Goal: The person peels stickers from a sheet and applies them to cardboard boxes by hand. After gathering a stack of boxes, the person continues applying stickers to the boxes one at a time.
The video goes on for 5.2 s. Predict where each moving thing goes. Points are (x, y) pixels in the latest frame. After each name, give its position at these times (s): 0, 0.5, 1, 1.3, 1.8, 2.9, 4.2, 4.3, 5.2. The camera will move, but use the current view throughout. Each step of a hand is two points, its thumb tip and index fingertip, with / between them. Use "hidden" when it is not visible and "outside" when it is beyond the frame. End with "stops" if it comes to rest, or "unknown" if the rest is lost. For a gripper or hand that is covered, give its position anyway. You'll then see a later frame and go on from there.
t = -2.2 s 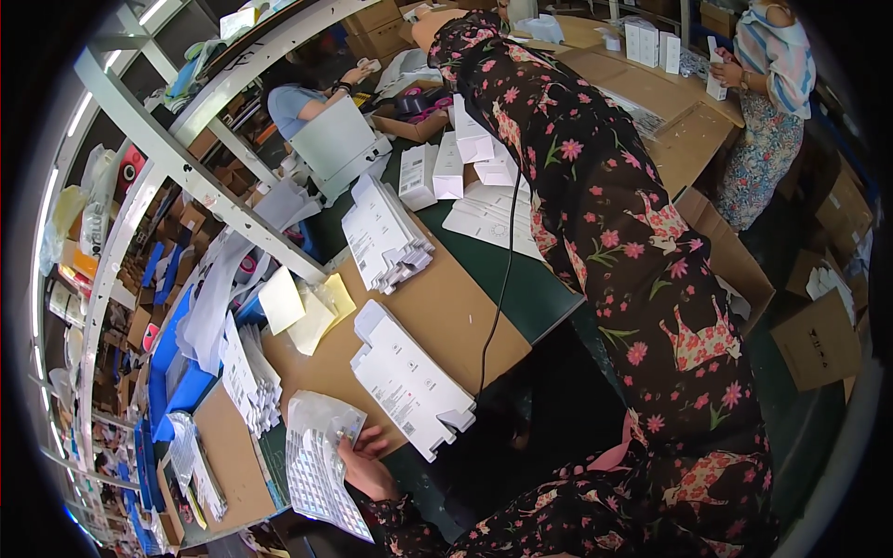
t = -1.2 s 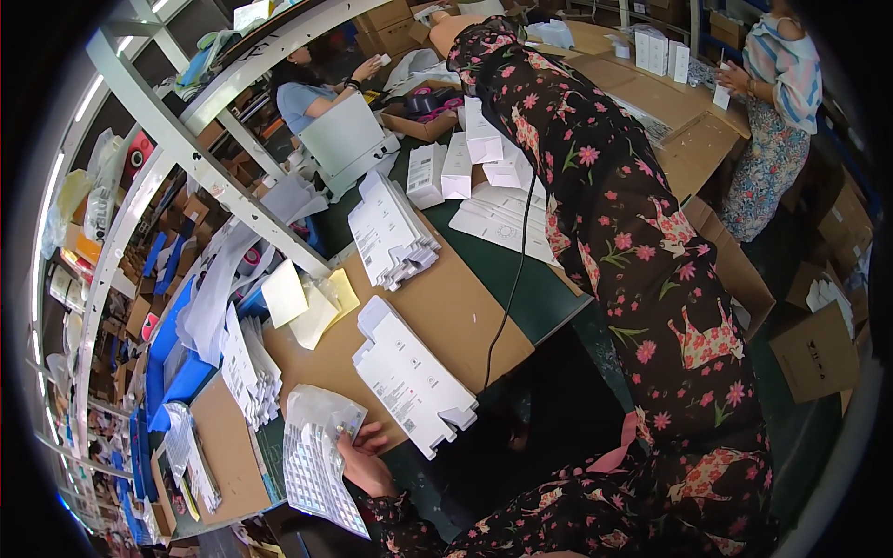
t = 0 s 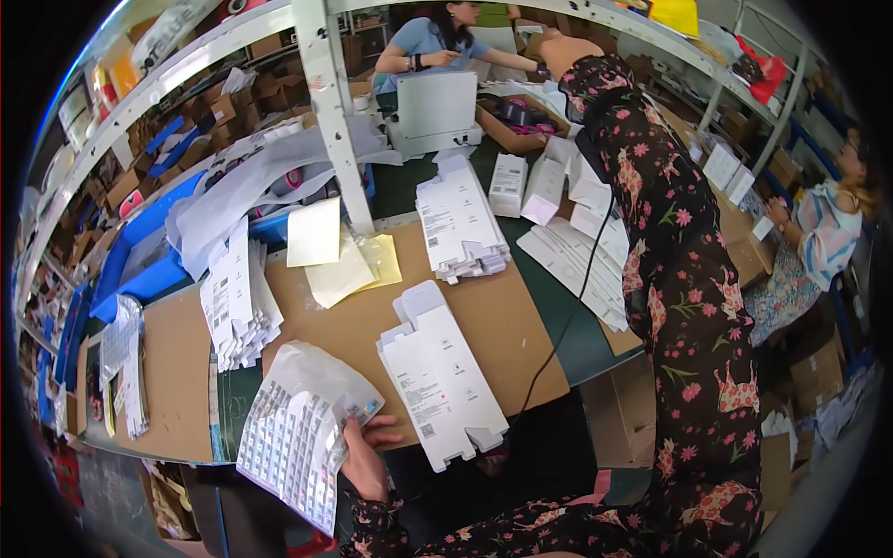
sheet of holographic stickers: (304, 430) (305, 432) (304, 434) (304, 430) (312, 383) (327, 395) (266, 359) stops
left hand: (347, 417)/(362, 407) (352, 419)/(367, 409) (352, 418)/(368, 409) (345, 416)/(344, 404) (362, 415)/(334, 383) (358, 432)/(372, 436) (306, 401)/(328, 421) (334, 404)/(349, 423) (625, 429)/(613, 428)
right hand: (557, 58)/(553, 52) (509, 55)/(514, 51) (533, 60)/(527, 47) (421, 106)/(431, 93) (330, 275)/(325, 231) (449, 236)/(448, 217) (457, 259)/(454, 235) (453, 243)/(452, 222) (488, 157)/(492, 146)

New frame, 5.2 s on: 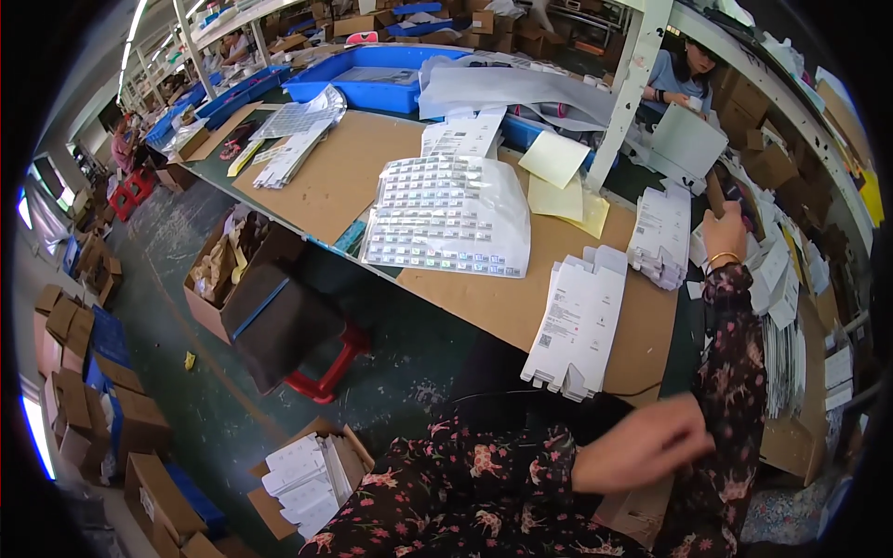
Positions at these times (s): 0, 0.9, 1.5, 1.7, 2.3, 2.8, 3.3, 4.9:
flat white cardboard box: (578, 321) (578, 321) (578, 321) (578, 321) (582, 323) (591, 329) (588, 326) (601, 310)
small holographic sticker: hidden hidden (659, 194) (649, 229) (603, 342) (580, 333) (572, 337) hidden
left hand: (698, 456)/(689, 452) (663, 474)/(674, 471) (710, 455)/(714, 438) (676, 501)/(688, 482) (555, 357)/(552, 325) (567, 358)/(568, 331) stops
right hand: (711, 208)/(718, 204) (709, 182)/(704, 182) (666, 212)/(665, 198) (664, 228)/(670, 217) (618, 349)/(619, 340) (602, 324)/(606, 320) (588, 325)/(591, 323) unknown

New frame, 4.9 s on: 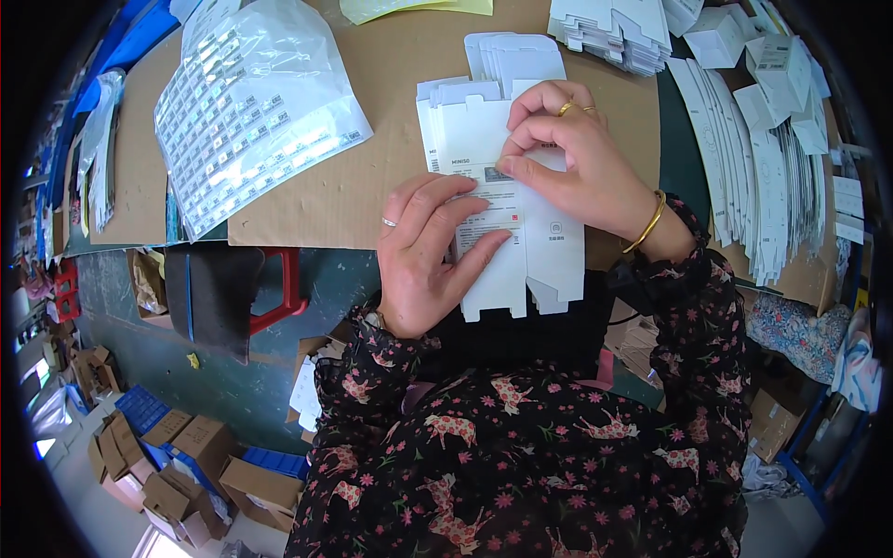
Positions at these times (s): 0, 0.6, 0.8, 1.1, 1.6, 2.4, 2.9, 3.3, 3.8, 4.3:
sheet of holographic stickers: (258, 112) (258, 112) (258, 112) (258, 112) (258, 112) (258, 112) (258, 112) (244, 116) (255, 174) (267, 206)
flat white cardboard box: (513, 198) (514, 202) (517, 198) (520, 200) (541, 194) (713, 200) stops
small holographic sticker: hidden (495, 178) (492, 166) (489, 167) (477, 159) (693, 175) hidden hidden hidden hidden
left hand: (493, 233)/(479, 205) (494, 230)/(491, 200) (490, 230)/(486, 196) (471, 219)/(442, 176) (465, 221)/(441, 170) (374, 187)/(351, 154) (327, 204)/(296, 182) (352, 217)/(338, 186) (343, 200)/(354, 175) (349, 190)/(349, 158)

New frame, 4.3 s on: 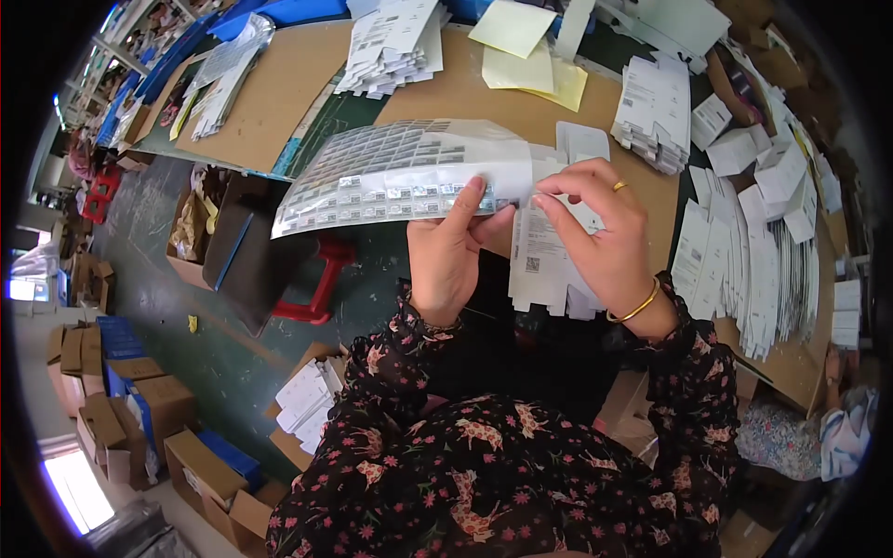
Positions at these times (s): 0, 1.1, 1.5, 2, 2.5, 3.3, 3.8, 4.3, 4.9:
sheet of holographic stickers: (412, 173) (431, 185) (436, 181) (435, 188) (415, 194) (403, 193) (397, 218) (424, 230) (427, 227)
small holographic sticker: hidden (527, 214) (527, 212) (529, 213) (520, 221) (579, 217) (568, 212) stops
left hand: (474, 187)/(476, 171) (501, 193)/(496, 177) (503, 194)/(502, 179) (507, 196)/(503, 178) (511, 196)/(504, 183) (434, 248)/(444, 250) (447, 238)/(455, 224) (457, 261)/(466, 241) (461, 255)/(457, 227)
right hand: (548, 201)/(550, 185) (549, 220)/(550, 209) (552, 224)/(547, 210) (553, 221)/(553, 208) (554, 227)/(556, 219) (589, 221)/(589, 221) (575, 216)/(575, 213) (568, 220)/(570, 218) (567, 221)/(568, 218)

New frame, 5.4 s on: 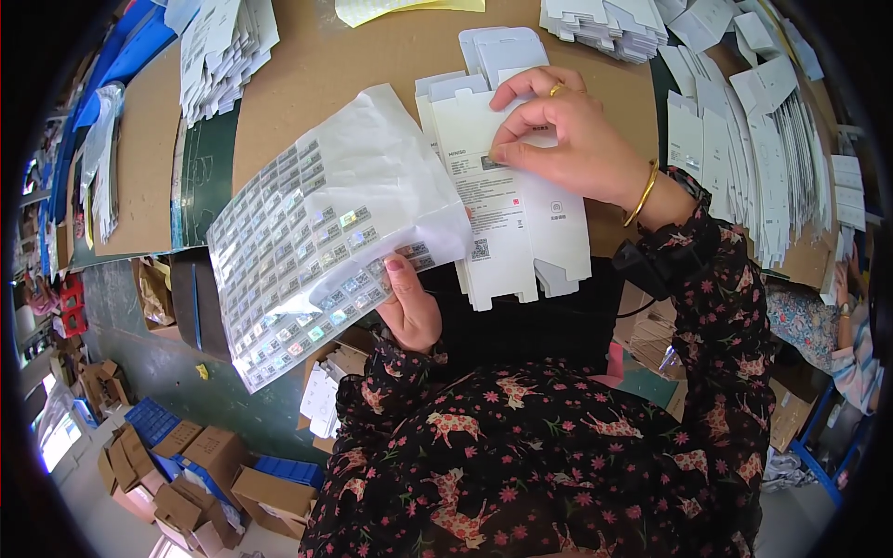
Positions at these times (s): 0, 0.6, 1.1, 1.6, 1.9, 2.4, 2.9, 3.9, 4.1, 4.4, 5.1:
sheet of holographic stickers: (336, 229) (335, 229) (338, 232) (338, 239) (329, 247) (309, 230) (334, 255) (346, 301) (343, 298) (339, 313) (329, 299)
flat white cardboard box: (512, 193) (512, 193) (512, 186) (519, 160) (515, 149) (724, 175) stops
small holographic sticker: (491, 162) (493, 159) (496, 156) (498, 154) (596, 152) (724, 168) stops
small holographic sticker: hidden hidden hidden hidden hidden hidden hidden (469, 272) (464, 282) (464, 278) (457, 258)
left hand: (385, 258)/(383, 220) (387, 258)/(383, 217) (396, 248)/(390, 212) (435, 244)/(438, 221) (436, 244)/(434, 211) (393, 246)/(392, 215) (385, 283)/(381, 246) (428, 276)/(403, 237) (419, 274)/(396, 241) (431, 276)/(412, 247) (425, 247)/(407, 222)
right hand: (507, 154)/(507, 151) (503, 156)/(510, 153) (493, 148)/(495, 105) (558, 216)/(576, 176) (581, 198)/(586, 157) (759, 215)/(781, 204) (521, 266)/(514, 198) (514, 276)/(512, 269) (501, 275)/(502, 262) (499, 266)/(499, 259) (493, 250)/(492, 255)

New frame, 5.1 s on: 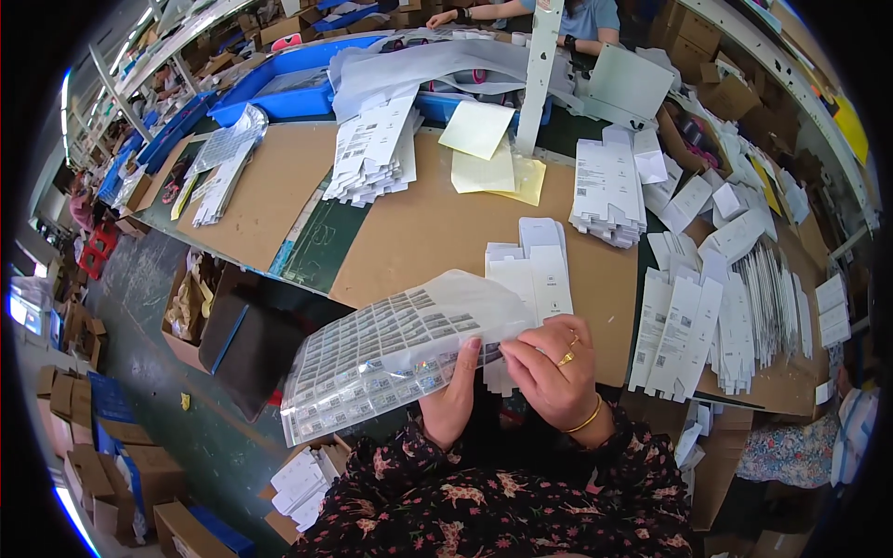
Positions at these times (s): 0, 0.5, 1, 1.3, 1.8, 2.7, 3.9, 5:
sheet of holographic stickers: (402, 353) (362, 339) (399, 352) (400, 354) (400, 356) (399, 355) (398, 356) (393, 345)
flat white cardboard box: (533, 286) (533, 286) (533, 286) (533, 286) (533, 286) (533, 286) (532, 316) (674, 317)
small holographic sticker: (493, 349) (547, 290) (521, 306) (522, 306) (520, 308) hidden hidden (667, 305)
left hand: (472, 343)/(465, 327) (407, 330)/(399, 315) (433, 356)/(416, 328) (432, 361)/(406, 335) (424, 363)/(411, 338) (425, 360)/(412, 336) (444, 353)/(420, 332) (421, 331)/(429, 311)
right hand: (514, 352)/(514, 347) (565, 292)/(571, 291) (536, 301)/(539, 299) stops

